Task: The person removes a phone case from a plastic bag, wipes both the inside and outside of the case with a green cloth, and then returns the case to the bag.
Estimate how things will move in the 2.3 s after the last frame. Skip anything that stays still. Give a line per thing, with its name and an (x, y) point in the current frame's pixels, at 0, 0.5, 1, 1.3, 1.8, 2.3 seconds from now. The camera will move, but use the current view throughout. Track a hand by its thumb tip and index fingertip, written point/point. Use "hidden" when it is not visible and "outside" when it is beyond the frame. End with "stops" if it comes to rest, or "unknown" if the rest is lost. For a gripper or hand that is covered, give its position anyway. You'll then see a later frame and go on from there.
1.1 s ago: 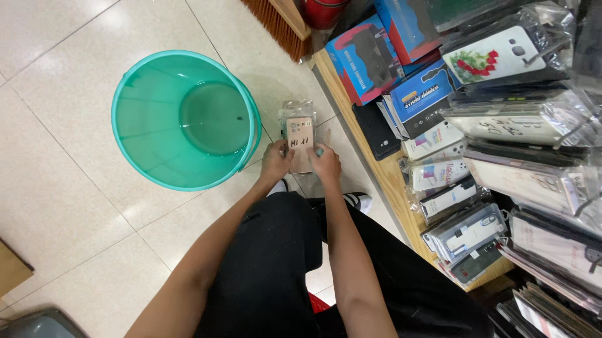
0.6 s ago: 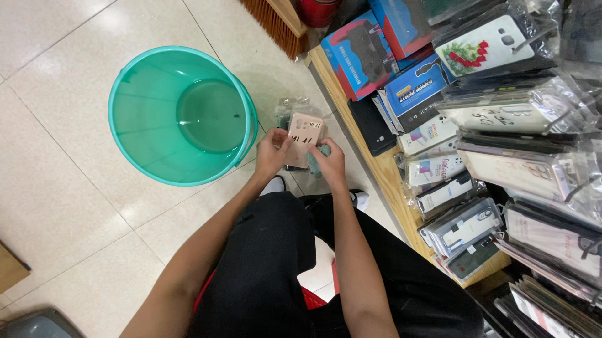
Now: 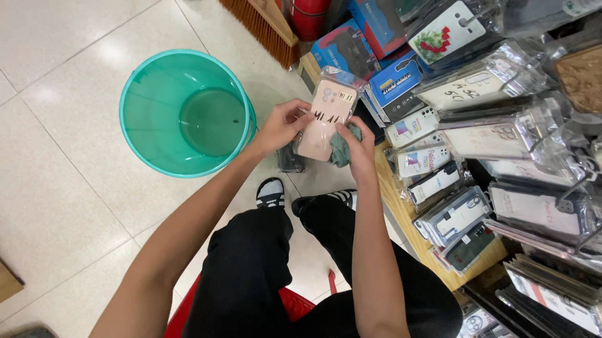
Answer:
pink phone case in clear plastic bag: (326, 118) (381, 124) (440, 162) (431, 218) (398, 243) (387, 243)
green cloth: (343, 146) (392, 177) (451, 214) (470, 258) (446, 236) (427, 235)
left hand: (313, 110)/(315, 105) (353, 141)/(359, 131) (403, 202)/(417, 173) (398, 190)/(422, 192) (421, 221)/(439, 207) (427, 212)/(426, 202)
right hand: (332, 120)/(337, 118) (385, 143)/(396, 137) (463, 174)/(463, 168) (489, 215)/(463, 171) (421, 214)/(442, 182) (403, 222)/(421, 192)

